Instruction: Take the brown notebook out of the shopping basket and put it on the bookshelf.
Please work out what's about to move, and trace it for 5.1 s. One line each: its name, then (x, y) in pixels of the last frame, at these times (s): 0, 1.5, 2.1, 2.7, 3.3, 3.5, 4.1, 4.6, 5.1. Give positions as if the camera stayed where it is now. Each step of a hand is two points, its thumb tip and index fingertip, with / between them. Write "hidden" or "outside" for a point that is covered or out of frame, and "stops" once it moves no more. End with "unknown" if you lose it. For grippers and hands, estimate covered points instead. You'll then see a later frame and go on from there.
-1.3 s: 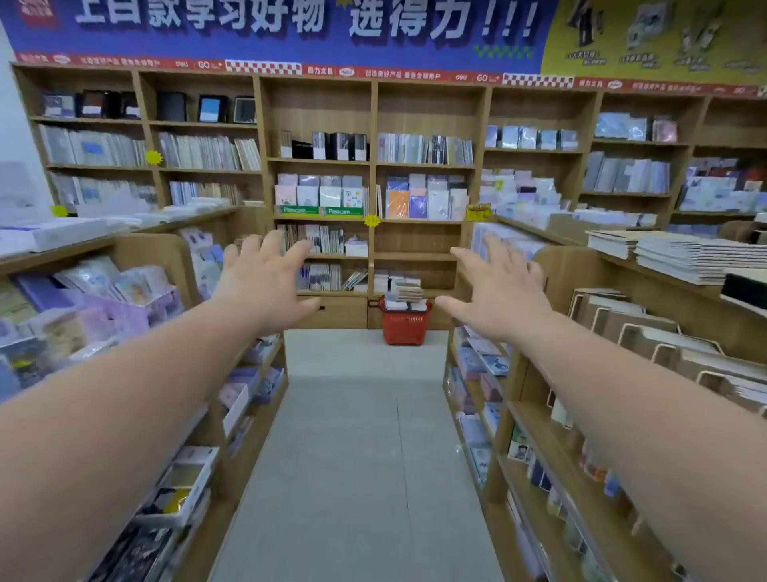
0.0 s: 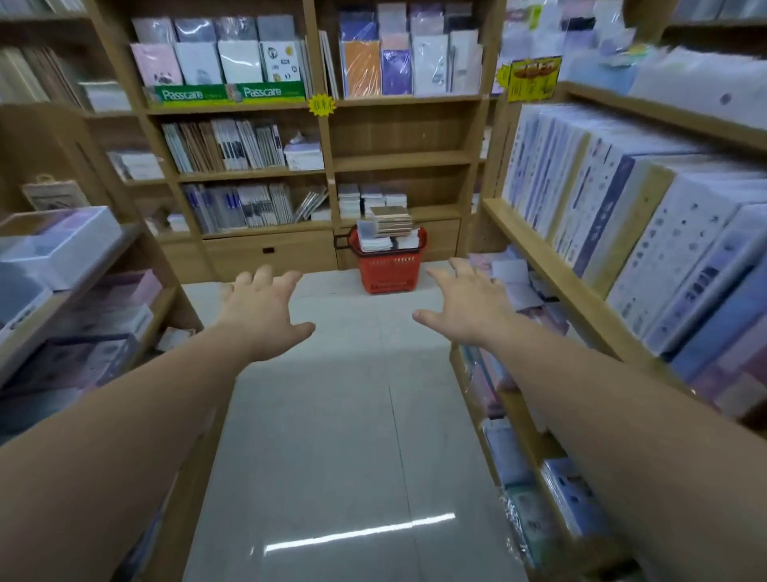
left hand: (315, 321)/(297, 269) (388, 182)/(381, 176) (388, 174)/(379, 173) (405, 189)/(392, 198) (395, 207)/(384, 212) (395, 209)/(385, 211) (402, 210)/(390, 210) stops
right hand: (410, 310)/(428, 265) (414, 180)/(419, 178) (410, 167)/(408, 166) (410, 182)/(403, 186) (391, 207)/(381, 207) (392, 211)/(381, 206) (401, 210)/(390, 204) (406, 211)/(395, 205) (407, 211)/(396, 206)

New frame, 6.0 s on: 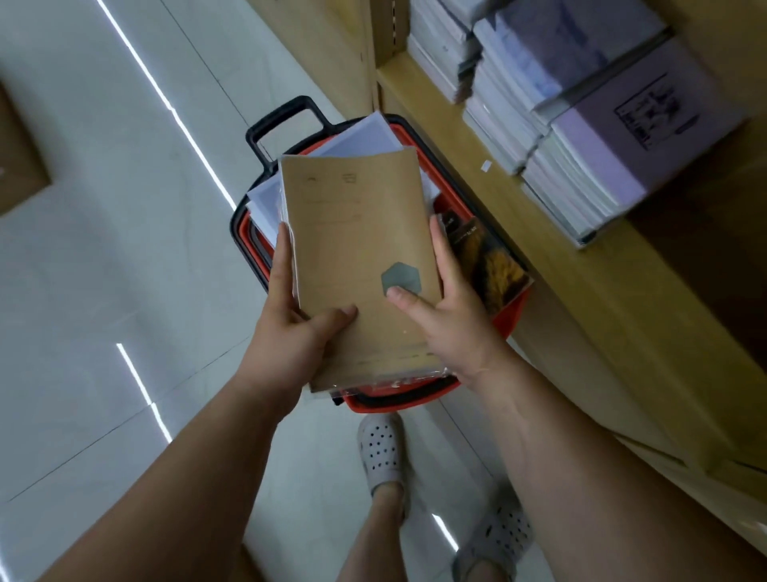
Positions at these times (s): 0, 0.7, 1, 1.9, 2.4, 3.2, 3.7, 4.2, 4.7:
brown notebook stack with green hexagon: (362, 269) (730, 340) (718, 343) (675, 313) (683, 309) (692, 287) (683, 266) (677, 259) (653, 265)
left hand: (350, 302)/(283, 217) (684, 366)/(667, 243) (678, 359)/(690, 257) (652, 317)/(650, 252) (640, 312)/(643, 269) (630, 291)/(599, 235) (668, 328)/(634, 269) (643, 331)/(630, 262) (560, 309)/(584, 276)
right hand: (377, 288)/(428, 208) (731, 376)/outside (716, 366)/outside (695, 339)/(745, 312) (691, 341)/(748, 325) (678, 314)/(740, 306) (645, 302)/(720, 271) (701, 278)/(703, 263) (663, 308)/(728, 285)

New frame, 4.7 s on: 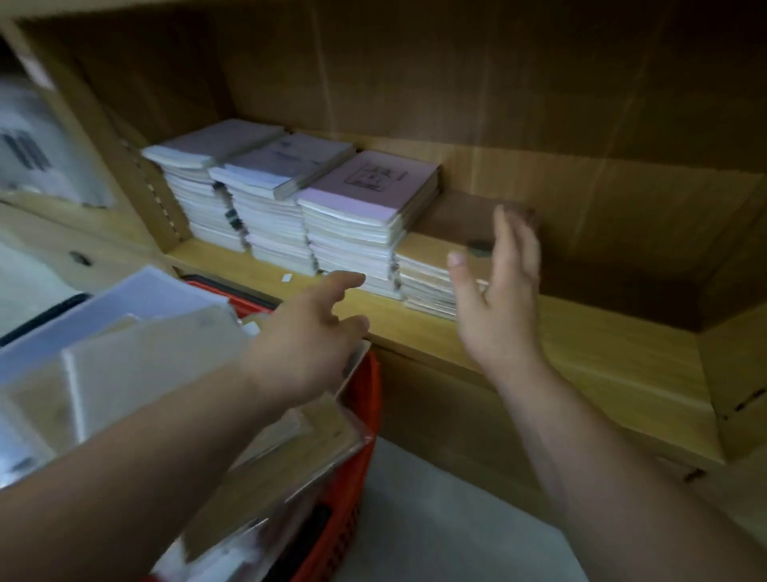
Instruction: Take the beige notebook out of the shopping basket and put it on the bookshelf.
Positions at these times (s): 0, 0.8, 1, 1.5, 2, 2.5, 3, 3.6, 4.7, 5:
beige plastic-wrapped notebook stack: (162, 372) (196, 410) (164, 407) (132, 397) (152, 368) (212, 357) (190, 349) (192, 270) (487, 287) (498, 232)
left hand: (366, 309)/(369, 266) (128, 411)/(92, 355) (96, 407)/(35, 358) (51, 400)/outside (67, 361)/outside (130, 337)/(32, 268) (114, 367)/(18, 306) (131, 264)/outside (476, 242)/(439, 170) (457, 265)/(448, 211)
right hand: (455, 252)/(491, 214) (205, 395)/(235, 335) (148, 387)/(176, 328) (118, 371)/(133, 317) (151, 349)/(140, 291) (202, 338)/(205, 278) (189, 341)/(202, 249) (194, 253)/(250, 148) (524, 244)/(566, 198) (520, 207)/(538, 189)

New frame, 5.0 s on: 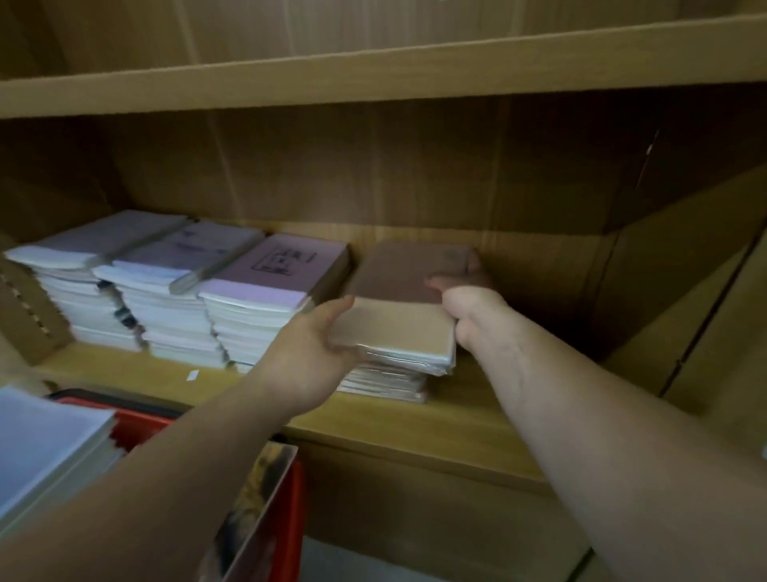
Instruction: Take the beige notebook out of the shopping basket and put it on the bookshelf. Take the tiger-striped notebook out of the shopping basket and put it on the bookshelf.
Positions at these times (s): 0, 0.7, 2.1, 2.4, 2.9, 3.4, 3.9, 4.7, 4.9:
beige plastic-wrapped notebook stack: (405, 305) (374, 294) stops
tiger-striped notebook stack: (252, 504) (252, 504) (252, 504) (216, 512) (222, 504) (199, 519) (209, 530) (315, 416) (447, 409)
left hand: (367, 345)/(353, 292) (354, 357)/(340, 308) (305, 436)/(283, 345) (155, 561)/(146, 482) outside/(117, 484) outside/(83, 502) outside/(85, 508) (163, 553)/(153, 385) (355, 496)/(354, 350)
right hand: (420, 280)/(433, 263) (397, 297)/(395, 309) (367, 365)/(413, 314) (176, 519)/(220, 426) outside/(221, 465) outside/(203, 474) outside/(213, 488) (258, 539)/(322, 374) (439, 510)/(502, 362)

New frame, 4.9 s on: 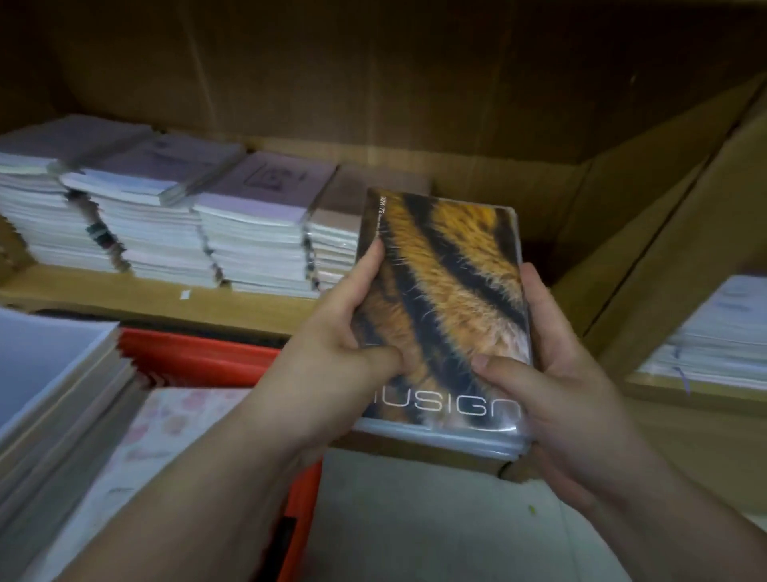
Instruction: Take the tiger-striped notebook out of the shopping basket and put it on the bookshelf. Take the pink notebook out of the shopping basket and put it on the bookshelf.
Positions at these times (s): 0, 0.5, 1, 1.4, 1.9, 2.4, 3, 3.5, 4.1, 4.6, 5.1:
tiger-striped notebook stack: (441, 316) (477, 311) (471, 315) (466, 285) (473, 277) (484, 264) (454, 260) (448, 254) (480, 265) stops
pink dotted notebook stack: (150, 450) (150, 450) (150, 450) (150, 450) (150, 450) (150, 450) (150, 450) (150, 450) (150, 450) (203, 469) (206, 476)
left hand: (395, 362)/(395, 240) (474, 313)/(458, 268) (494, 382)/(453, 290) (456, 323)/(436, 257) (486, 317)/(453, 277) (480, 317)/(488, 259) (472, 296)/(479, 254) (494, 286)/(502, 257) (314, 383)/(314, 350) (158, 467)/(141, 402) (163, 478)/(142, 411)
right hand: (469, 363)/(518, 251) (508, 323)/(523, 281) (487, 387)/(523, 299) (487, 342)/(531, 267) (489, 324)/(544, 270) (517, 277)/(545, 255) (504, 273)/(501, 255) (510, 267)/(502, 251) (409, 230)/(403, 212) (165, 460)/(228, 394) (176, 485)/(243, 410)

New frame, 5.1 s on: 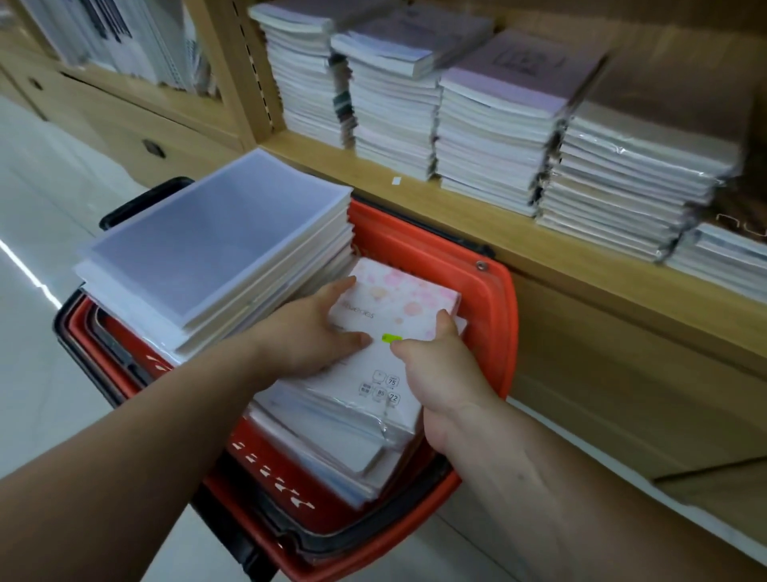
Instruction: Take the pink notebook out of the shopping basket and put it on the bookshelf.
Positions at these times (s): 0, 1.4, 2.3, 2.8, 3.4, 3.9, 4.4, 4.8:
pink dotted notebook stack: (374, 348) (521, 229) outside outside outside outside outside outside
left hand: (368, 332)/(357, 272) (493, 262)/(440, 121) outside outside outside/(742, 148) (735, 252)/(761, 145) (716, 271)/outside (706, 289)/outside
right hand: (381, 342)/(433, 303) (550, 263)/(612, 148) outside outside outside outside outside outside

